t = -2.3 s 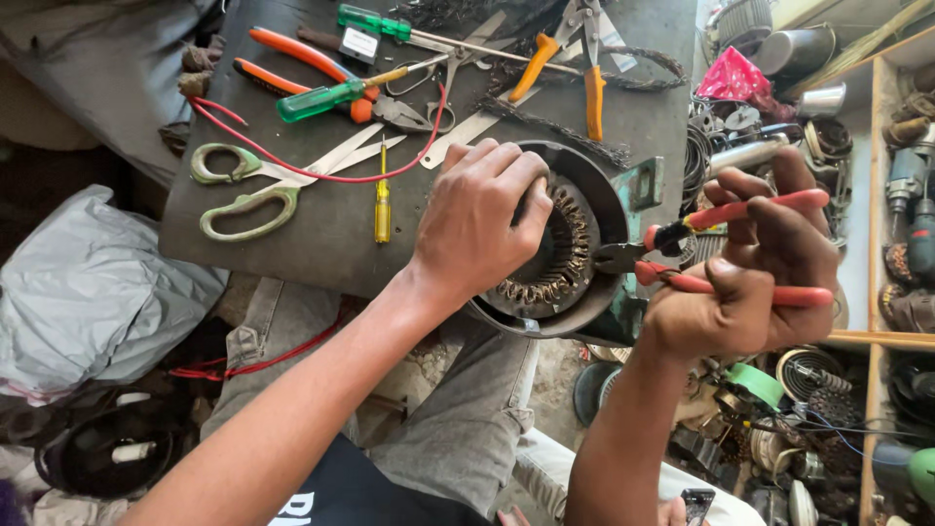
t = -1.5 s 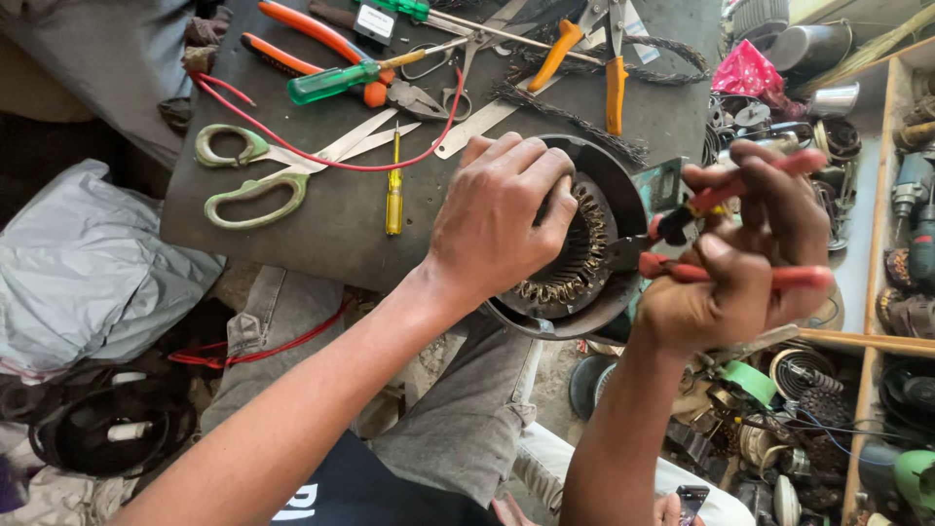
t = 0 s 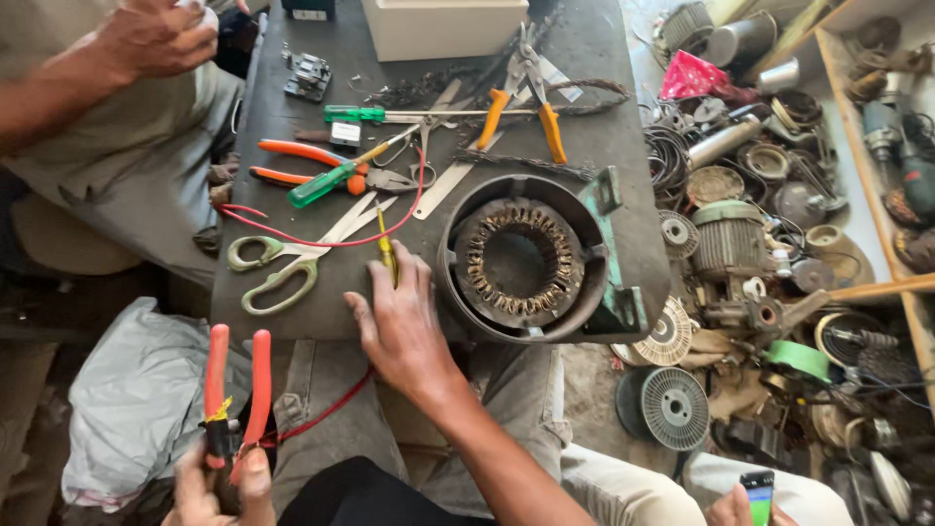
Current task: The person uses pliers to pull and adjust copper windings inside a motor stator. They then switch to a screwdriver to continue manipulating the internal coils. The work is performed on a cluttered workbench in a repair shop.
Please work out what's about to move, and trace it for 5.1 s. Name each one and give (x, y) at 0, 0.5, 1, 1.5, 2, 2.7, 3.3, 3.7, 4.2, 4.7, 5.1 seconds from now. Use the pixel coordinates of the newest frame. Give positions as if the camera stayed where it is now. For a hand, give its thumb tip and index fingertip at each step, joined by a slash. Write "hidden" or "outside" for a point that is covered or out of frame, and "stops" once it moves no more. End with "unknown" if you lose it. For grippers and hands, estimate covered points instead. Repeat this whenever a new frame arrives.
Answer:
red-handled pliers: (235, 424) (388, 264) (398, 240) stops
small yellow screwdriver: (386, 248) (547, 325) (622, 291) (600, 295) (602, 283) (584, 287) (588, 273) (590, 285) (594, 281) (586, 278) (561, 264)
left hand: (263, 445)/(221, 420) (396, 298)/(361, 255) (402, 264)/(382, 237) stops
right hand: (353, 297)/(375, 259) (566, 346)/(584, 322) (634, 298)/(639, 281) (620, 306)/(616, 287) (622, 282)/(615, 268) (611, 293)/(595, 271) (598, 265)/(592, 244) (607, 286)/(598, 258) (610, 284)/(608, 257) (602, 275)/(595, 262) (573, 280)/(562, 255)

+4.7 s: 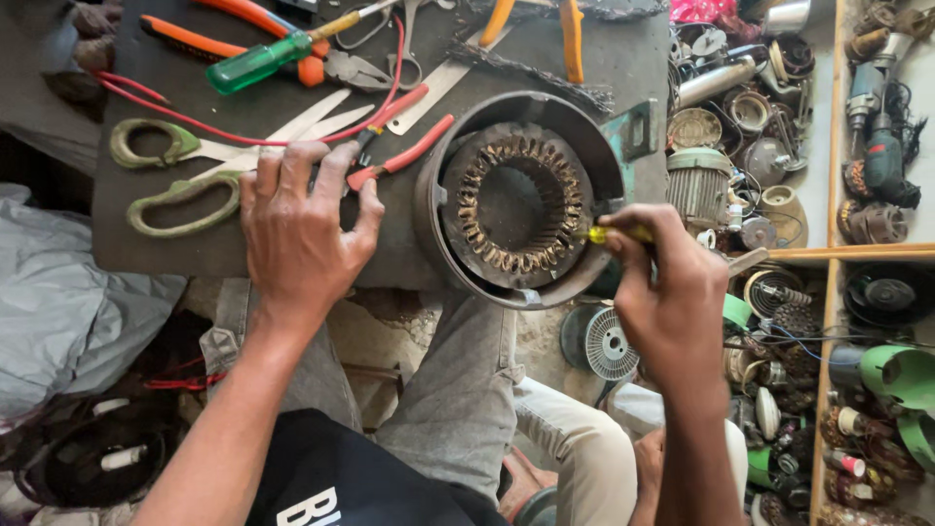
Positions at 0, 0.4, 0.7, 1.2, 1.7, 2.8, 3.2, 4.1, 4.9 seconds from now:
small yellow screwdriver: (602, 235) (576, 214) (597, 240) (603, 247) (609, 260) (679, 391) (614, 338) (652, 349) (636, 320)
beige insulation paper scrap: hidden hidden hidden hidden hidden (550, 279) (550, 279) hidden (312, 286)
left hand: (369, 185)/(348, 147) (370, 184)/(348, 153) (366, 185)/(347, 151) (364, 182)/(345, 149) (360, 191)/(349, 159) (318, 249)/(304, 225) (316, 242)/(308, 214) (529, 248)/(526, 243) (301, 295)/(293, 280)
right hand: (622, 233)/(618, 217) (586, 234)/(581, 203) (612, 240)/(624, 221) (611, 249)/(618, 231) (618, 267)/(626, 238) (682, 390)/(671, 371) (621, 357)/(638, 335) (665, 335)/(693, 324) (663, 327)/(667, 310)

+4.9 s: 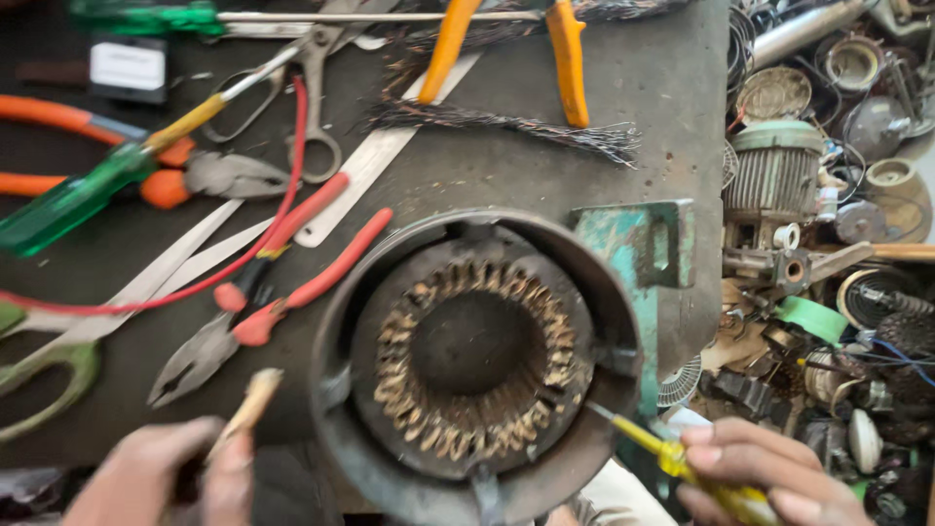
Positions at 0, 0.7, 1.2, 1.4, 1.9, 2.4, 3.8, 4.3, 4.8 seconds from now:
small yellow screwdriver: (672, 457) (655, 429) (655, 467) (644, 451) (665, 418) (562, 446) (644, 402) (668, 437) (669, 450)
beige insulation paper scrap: (251, 405) (236, 456) outside outside outside outside hidden hidden hidden
left hand: (225, 433)/(213, 418) (356, 524)/(334, 433) (521, 432)/(533, 384) (529, 432)/(525, 388) (505, 429)/(512, 372) (479, 430)/(502, 386) (493, 419)/(500, 383) (487, 417)/(503, 381) (486, 403)/(498, 364)
right hand: (713, 475)/(719, 450) (662, 448)/(728, 435) (650, 457)/(694, 457) (649, 444)/(695, 436) (675, 413)/(721, 400) (594, 453)/(602, 442) (638, 421)/(688, 402) (649, 448)/(681, 436) (641, 451)/(670, 444)

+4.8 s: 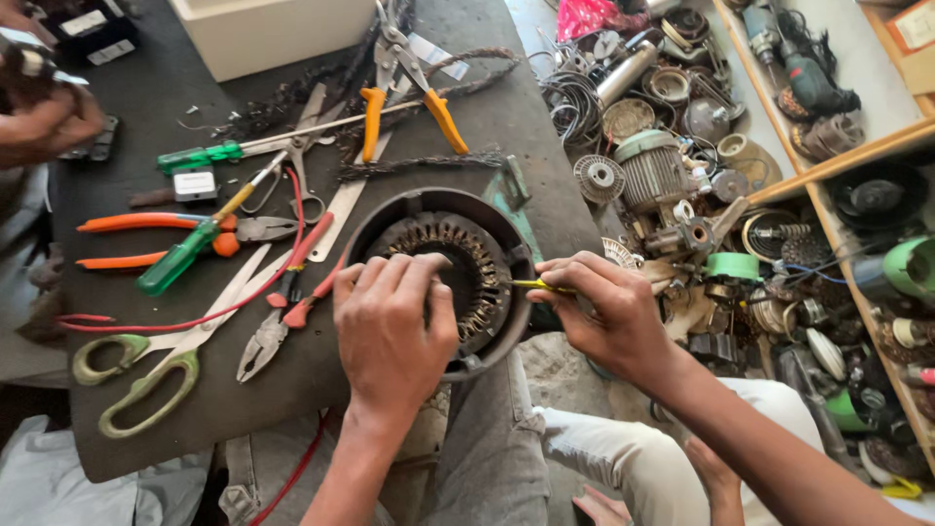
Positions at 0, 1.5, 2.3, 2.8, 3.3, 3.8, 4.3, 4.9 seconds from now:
small yellow screwdriver: (546, 285) (536, 287) (535, 284) (518, 286) (529, 279) (517, 283) (523, 280) (537, 281)
right hand: (536, 294)/(543, 279) (526, 297)/(533, 285) (523, 294)/(534, 277) (513, 295)/(519, 286) (535, 292)/(533, 279) (537, 296)/(525, 286) (521, 292)/(515, 264) (533, 294)/(552, 278)

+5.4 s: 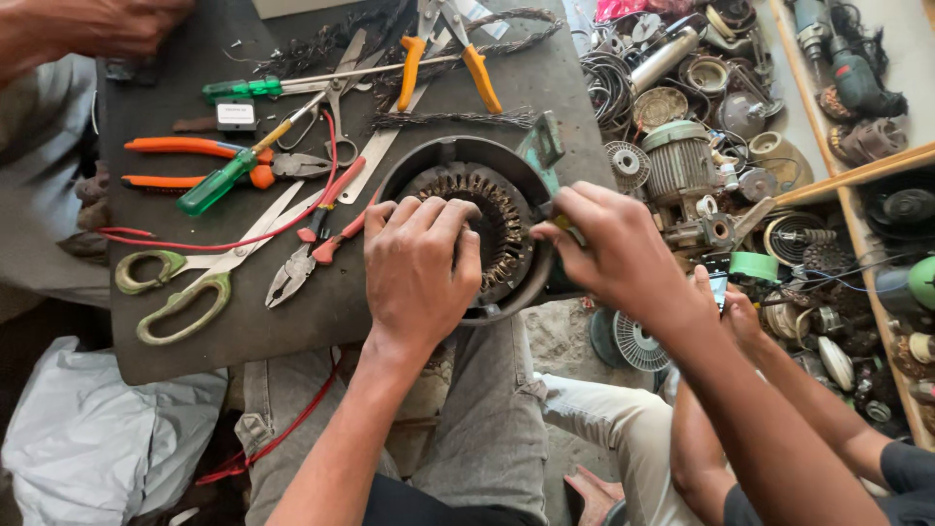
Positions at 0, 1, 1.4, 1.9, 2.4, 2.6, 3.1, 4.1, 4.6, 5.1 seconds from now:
small yellow screwdriver: (561, 222) (551, 230) (543, 221) (550, 240) (557, 260) (555, 258) (552, 256) (552, 252) (555, 250) (540, 231)
right hand: (541, 236)/(568, 223) (544, 238)/(557, 221) (539, 229)/(551, 215) (516, 232)/(517, 209) (558, 269)/(564, 251) (556, 269)/(561, 249) (553, 262)/(558, 247) (550, 259)/(555, 244) (550, 256)/(558, 243) (544, 241)/(547, 226)

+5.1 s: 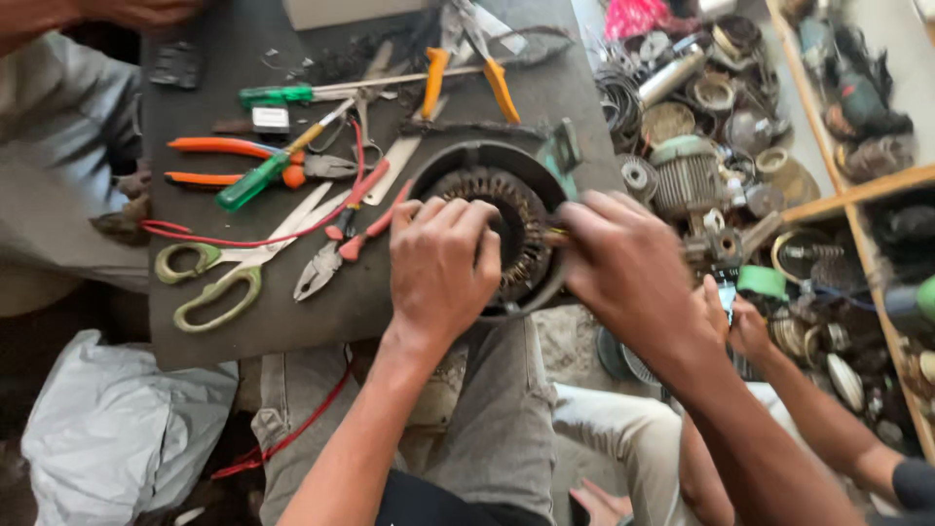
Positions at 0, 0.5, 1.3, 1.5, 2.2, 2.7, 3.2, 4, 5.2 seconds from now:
small yellow screwdriver: (560, 232) (581, 235) (579, 235) (559, 236) (561, 241) (562, 242) (562, 243) hidden (559, 235)
right hand: (563, 242)/(566, 228) (580, 245)/(575, 228) (580, 243)/(582, 227) (570, 247)/(571, 235) (566, 248)/(565, 231) (572, 253)/(554, 234) (568, 250)/(567, 230) (577, 269)/(549, 244) (606, 263)/(570, 235)

